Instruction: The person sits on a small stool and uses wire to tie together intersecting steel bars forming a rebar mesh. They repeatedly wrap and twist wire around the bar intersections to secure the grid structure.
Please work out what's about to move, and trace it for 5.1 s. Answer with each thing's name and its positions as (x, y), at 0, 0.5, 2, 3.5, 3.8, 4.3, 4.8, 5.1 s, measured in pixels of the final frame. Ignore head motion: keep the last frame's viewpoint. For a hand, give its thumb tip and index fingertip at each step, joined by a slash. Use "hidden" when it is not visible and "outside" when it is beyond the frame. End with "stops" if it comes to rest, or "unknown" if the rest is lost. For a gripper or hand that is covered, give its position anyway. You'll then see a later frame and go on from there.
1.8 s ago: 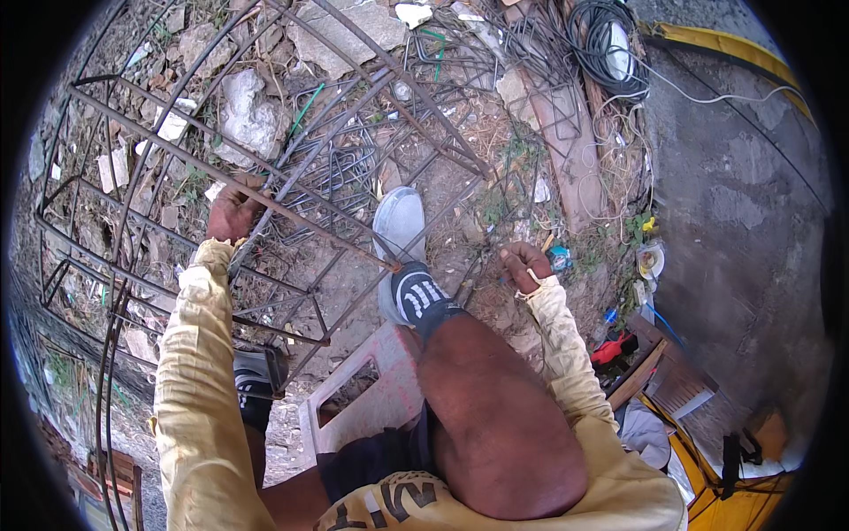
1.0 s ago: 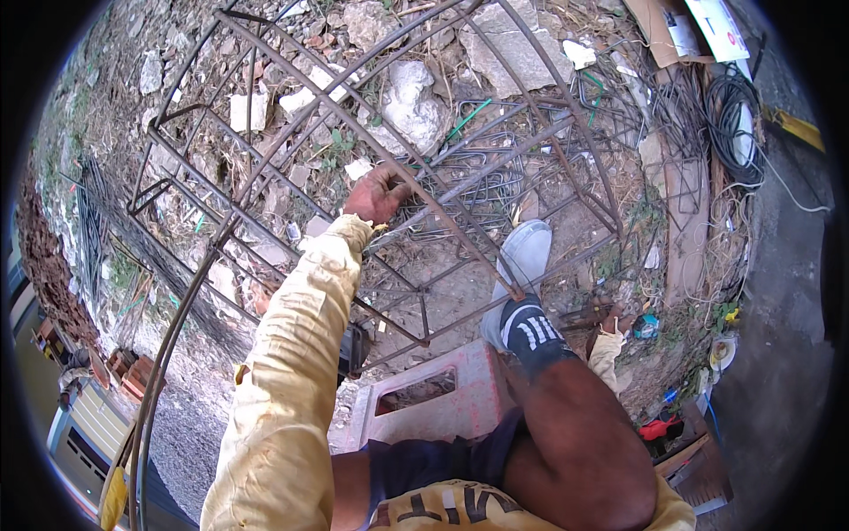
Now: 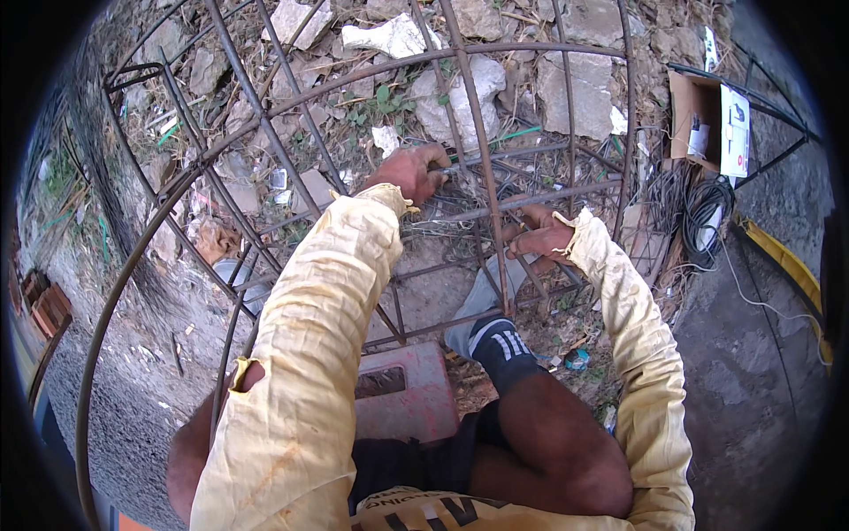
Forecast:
metal tying pincers: (511, 236) (488, 207) (490, 221) (500, 231) (495, 226) (495, 225) stops
left hand: (442, 179)/(440, 167) (443, 178)/(441, 168) (440, 178)/(440, 167) (432, 193)/(458, 177) (437, 164)/(431, 158) (440, 164)/(433, 165) (441, 174)/(444, 166) (439, 173)/(445, 163)
right hand: (516, 249)/(503, 216) (507, 236)/(505, 216) (519, 225)/(517, 250) (528, 237)/(511, 245) (526, 233)/(511, 242) (525, 226)/(512, 237) (517, 261)/(518, 226) (515, 258)/(531, 213)

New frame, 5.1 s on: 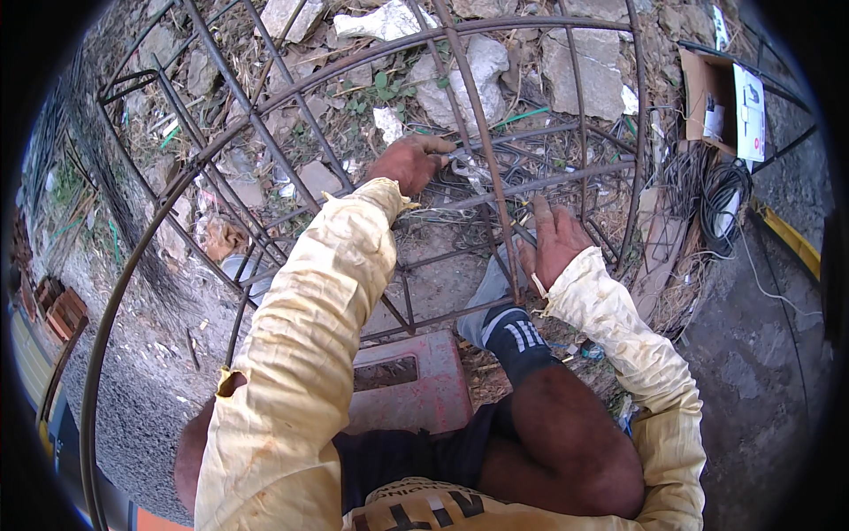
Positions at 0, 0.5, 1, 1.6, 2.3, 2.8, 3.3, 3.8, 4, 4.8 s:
metal tying pincers: (504, 204) (511, 211) (511, 201) (506, 205) (502, 214) (503, 214) (570, 263) (606, 441) (543, 431) (486, 415)
left hand: (444, 158)/(451, 147) (445, 158)/(448, 148) (443, 158)/(448, 148) (444, 158)/(446, 150) (443, 158)/(450, 148) (442, 158)/(447, 148) (414, 125)/(403, 115) (583, 458)/(603, 408) (536, 438)/(536, 409) (515, 423)/(503, 399)
right hand: (526, 245)/(541, 197) (540, 218)/(533, 246) (517, 217)/(545, 219) (524, 243)/(542, 211) (527, 215)/(515, 244) (529, 205)/(510, 239) (584, 305)/(584, 291) (640, 453)/(651, 414) (626, 461)/(637, 428) outside/(719, 501)

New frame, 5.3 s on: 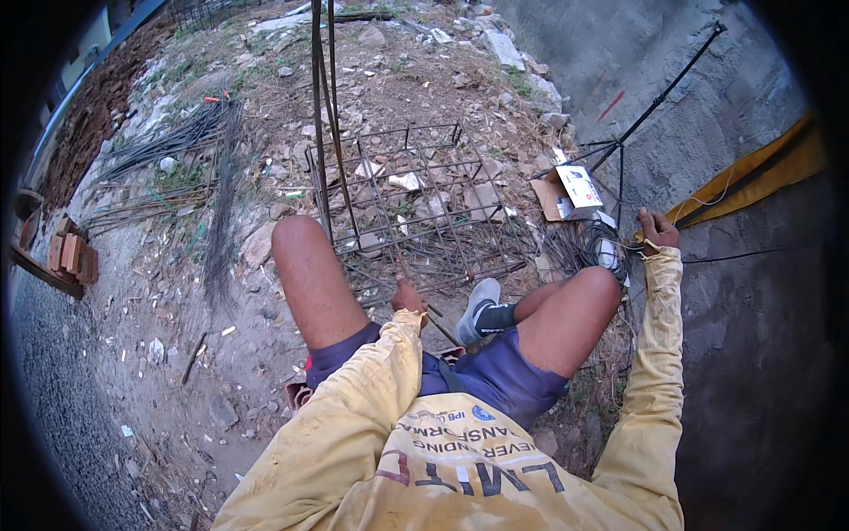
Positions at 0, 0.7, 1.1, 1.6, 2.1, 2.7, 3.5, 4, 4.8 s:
metal tying pincers: (427, 316) (415, 262) (476, 211) (530, 203) (539, 255) (502, 308) hidden hidden hidden
short piece of tie wire: hidden hidden hidden hidden hidden hidden (477, 236) (436, 253) (415, 263)
left hand: (396, 273)/(415, 286) (393, 217)/(396, 223) (429, 195)/(443, 193) (432, 220)/(436, 225) (401, 306)/(396, 314) (400, 324)/(395, 332) (483, 233)/(484, 236) (391, 269)/(395, 280) (378, 267)/(387, 273)
right hand: (641, 210)/(642, 217) (610, 200)/(605, 209) (526, 221)/(522, 204) (543, 229)/(542, 223) (544, 270)/(542, 271) (510, 310)/(512, 308) (480, 251)/(478, 254) (444, 257)/(447, 261) (429, 259)/(429, 263)

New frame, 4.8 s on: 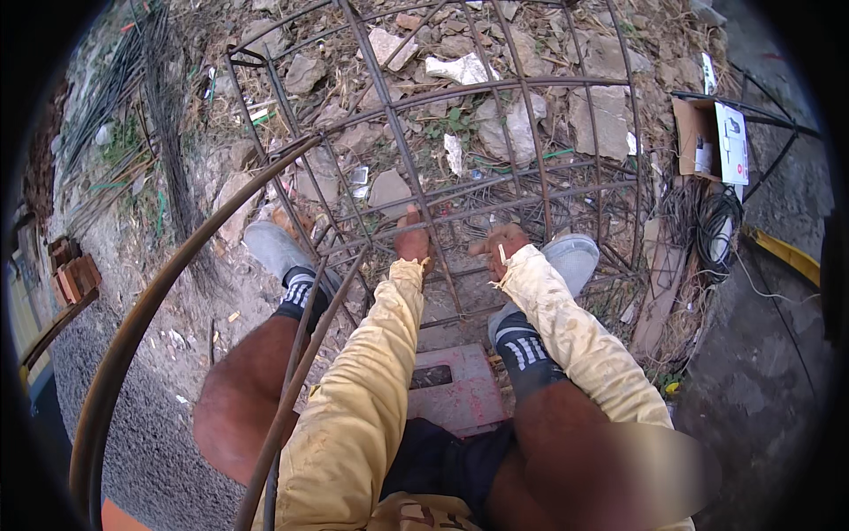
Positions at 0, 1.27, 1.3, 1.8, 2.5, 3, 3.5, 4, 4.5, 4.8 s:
short piece of tie wire: (464, 234) (456, 229) (456, 230) (464, 215) (460, 216) (442, 211) (436, 204) (432, 200) (427, 202) (424, 202)
left hand: (407, 209)/(422, 213) (439, 201)/(446, 213) (439, 201)/(445, 213) (440, 200)/(447, 209) (438, 196)/(446, 205) (406, 205)/(420, 204) (411, 200)/(423, 202) (411, 202)/(425, 202) (393, 208)/(407, 207) (395, 201)/(408, 198)
right hand: (489, 233)/(487, 230) (480, 248)/(477, 243) (480, 247)/(477, 243) (494, 246)/(499, 234) (475, 238)/(474, 225) (480, 226)/(474, 211) (464, 212)/(461, 192) (453, 207)/(449, 188) (443, 199)/(445, 187) (446, 195)/(444, 190)

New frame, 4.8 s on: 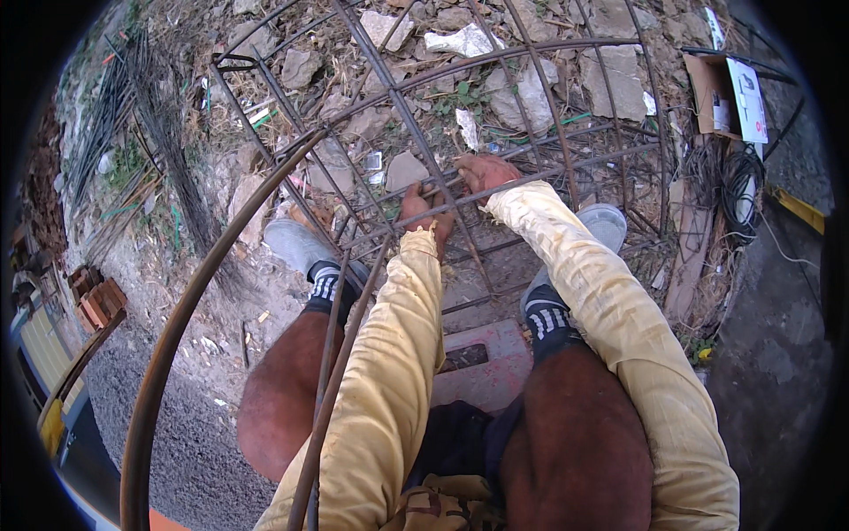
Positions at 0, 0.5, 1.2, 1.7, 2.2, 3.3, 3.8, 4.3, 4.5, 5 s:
metal tying pincers: hidden hidden hidden hidden hidden hidden hidden (615, 248) (610, 247) (707, 284)
short piece of tie wire: (444, 181) (450, 187) (452, 195) (454, 191) (458, 193) (452, 210) hidden hidden hidden hidden
left hand: (415, 183)/(428, 178) (434, 190)/(439, 186) (460, 207)/(451, 206) (466, 196)/(459, 196) (445, 194)/(451, 200) (442, 199)/(452, 194) (423, 194)/(426, 207) (445, 188)/(444, 200) (430, 195)/(436, 198) (443, 205)/(446, 203)
right hand: (467, 172)/(464, 167) (463, 179)/(459, 171) (461, 191)/(455, 182) (466, 193)/(460, 183) (472, 193)/(467, 183) (462, 228)/(466, 207) (501, 265)/(495, 249) (627, 246)/(629, 249) (634, 246)/(629, 248) (709, 272)/(701, 257)

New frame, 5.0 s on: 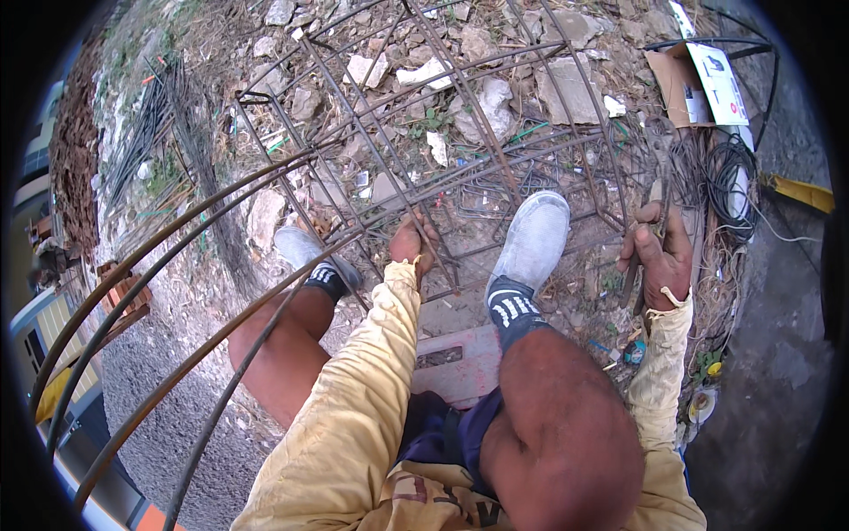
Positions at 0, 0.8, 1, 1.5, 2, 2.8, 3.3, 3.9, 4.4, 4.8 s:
metal tying pincers: (647, 246) (515, 233) (492, 231) (446, 229) (458, 229) (448, 226) (439, 231) (444, 232) hidden hidden
left hand: (415, 214)/(417, 212) (430, 230)/(435, 217) (431, 231)/(434, 218) (428, 229)/(435, 217) (431, 220)/(450, 224) (419, 229)/(438, 234) (404, 240)/(419, 243) (277, 320)/(284, 301) unknown
right hand: (642, 230)/(638, 221) (446, 256)/(452, 228) (451, 255)/(454, 225) (449, 246)/(459, 222) (447, 241)/(467, 244) (447, 230)/(464, 244) (437, 232)/(451, 241) (447, 242)/(454, 243) (442, 246)/(455, 243) (440, 228)/(451, 234)

